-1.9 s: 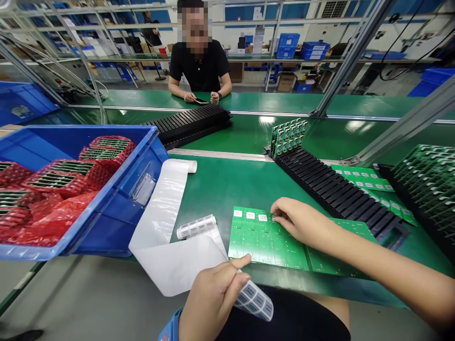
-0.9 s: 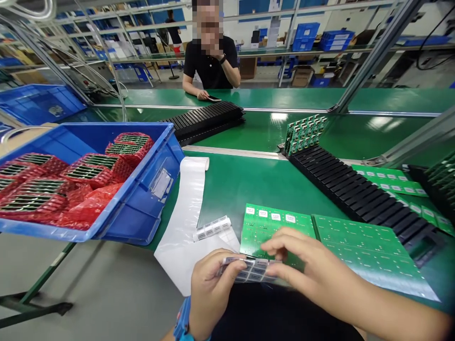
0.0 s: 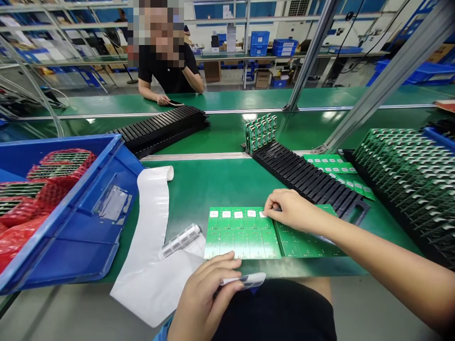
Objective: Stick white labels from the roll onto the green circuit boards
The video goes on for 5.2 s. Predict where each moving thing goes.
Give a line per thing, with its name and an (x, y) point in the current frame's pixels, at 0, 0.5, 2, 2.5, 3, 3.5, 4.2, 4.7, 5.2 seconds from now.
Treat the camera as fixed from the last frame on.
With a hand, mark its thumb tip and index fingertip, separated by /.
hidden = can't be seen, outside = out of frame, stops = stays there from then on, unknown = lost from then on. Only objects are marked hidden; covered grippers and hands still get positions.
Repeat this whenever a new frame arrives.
long strip of white labels: (245, 280) (238, 276) hidden hidden (213, 272) (246, 270) (240, 279) stops
left hand: (236, 282)/(242, 278) (229, 267)/(238, 268) unknown
right hand: (267, 212)/(270, 211) (279, 208)/(274, 202) (297, 208)/(297, 213) (309, 206)/(298, 199) (305, 210)/(294, 204) (258, 251)/(264, 253) (320, 205)/(323, 210) (318, 210)/(321, 214) (334, 206)/(322, 200)

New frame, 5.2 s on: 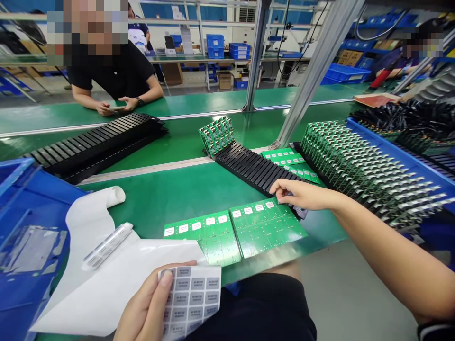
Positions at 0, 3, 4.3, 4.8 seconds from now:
long strip of white labels: (191, 299) hidden (167, 316) (168, 313)
right hand: (280, 199)/(272, 194) (285, 228)/(277, 224) (248, 234)/(250, 241) (267, 227)/(274, 233)

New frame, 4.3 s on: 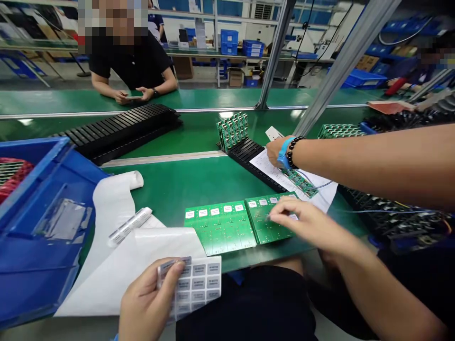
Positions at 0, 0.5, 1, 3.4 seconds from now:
right hand: (268, 220)/(269, 227) (281, 217)/(288, 223) (283, 214)/(273, 208) (271, 240)/(265, 229)

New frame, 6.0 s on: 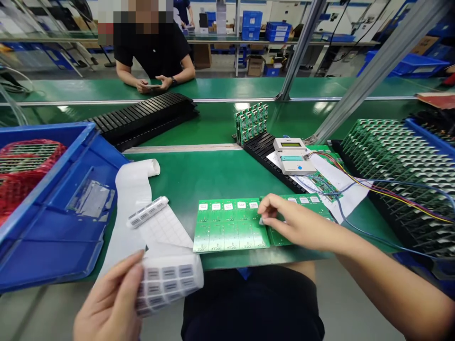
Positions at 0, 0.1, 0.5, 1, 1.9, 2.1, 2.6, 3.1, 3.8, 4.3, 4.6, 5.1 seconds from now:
long strip of white labels: hidden (187, 282) (196, 301) (214, 278) (218, 283) (220, 283) (217, 279) (218, 275) (222, 283) stops
right hand: (268, 220)/(264, 216) (261, 224)/(254, 219) (262, 229)/(256, 230) (222, 272)/(219, 262) (247, 220)/(253, 229) (245, 221)/(253, 229) (241, 223)/(237, 221) (232, 226)/(229, 230) (215, 223)/(223, 229) (212, 224)/(208, 217) (200, 229)/(191, 224) (214, 224)/(204, 224)

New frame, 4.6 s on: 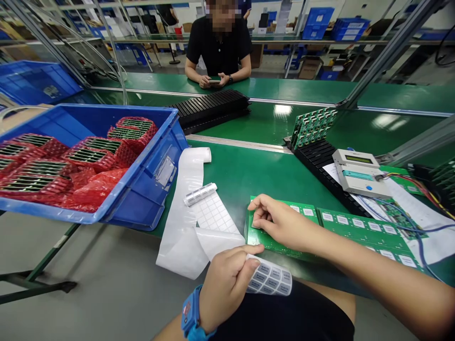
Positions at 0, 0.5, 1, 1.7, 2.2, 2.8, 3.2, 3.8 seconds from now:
long strip of white labels: (268, 277) (267, 279) (207, 238) (207, 235) (210, 192) (245, 173) stops
green circuit board panel: (283, 227) (283, 227) (283, 227) (274, 228) (443, 194) (340, 155) (322, 126) (321, 127)
green circuit board panel: (368, 242) (368, 242) (361, 240) (286, 222) outside (347, 152) (325, 124) (323, 124)
white programmer box with cables: (360, 174) (360, 174) (360, 174) (360, 174) (372, 172) (388, 169) (384, 167) (384, 167)
small white label: (328, 217) (328, 217) (331, 208) hidden hidden hidden hidden hidden
small white label: (343, 220) (343, 220) (349, 213) hidden hidden hidden hidden hidden
left hand: (253, 259)/(261, 274) (254, 260)/(264, 268) (185, 215)/(192, 223) (190, 215)/(192, 221) (206, 154)/(201, 162) (357, 153)/(339, 150) (331, 130)/(328, 119) (330, 128)/(328, 118)
right hand: (258, 221)/(250, 214) (281, 220)/(271, 217) (372, 278)/(364, 243) (296, 257)/(282, 210) outside/(428, 154) outside/(412, 163) outside/(442, 216) outside/(452, 231)

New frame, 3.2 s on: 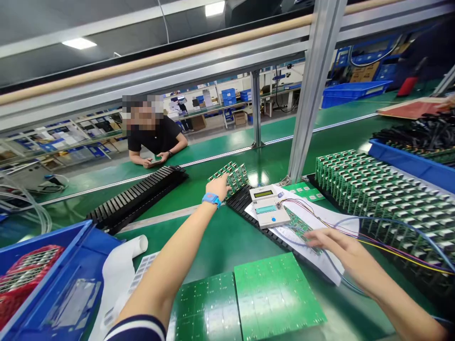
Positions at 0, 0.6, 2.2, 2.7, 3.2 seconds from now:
white programmer box with cables: (269, 206) (269, 206) (269, 207) (268, 204) (269, 195)
left hand: (231, 186)/(227, 177) (232, 183)/(229, 175) (262, 204)/(254, 196) (266, 205)/(265, 206) (263, 193)/(266, 195)
right hand: (317, 235)/(307, 238) (335, 239)/(330, 241) unknown

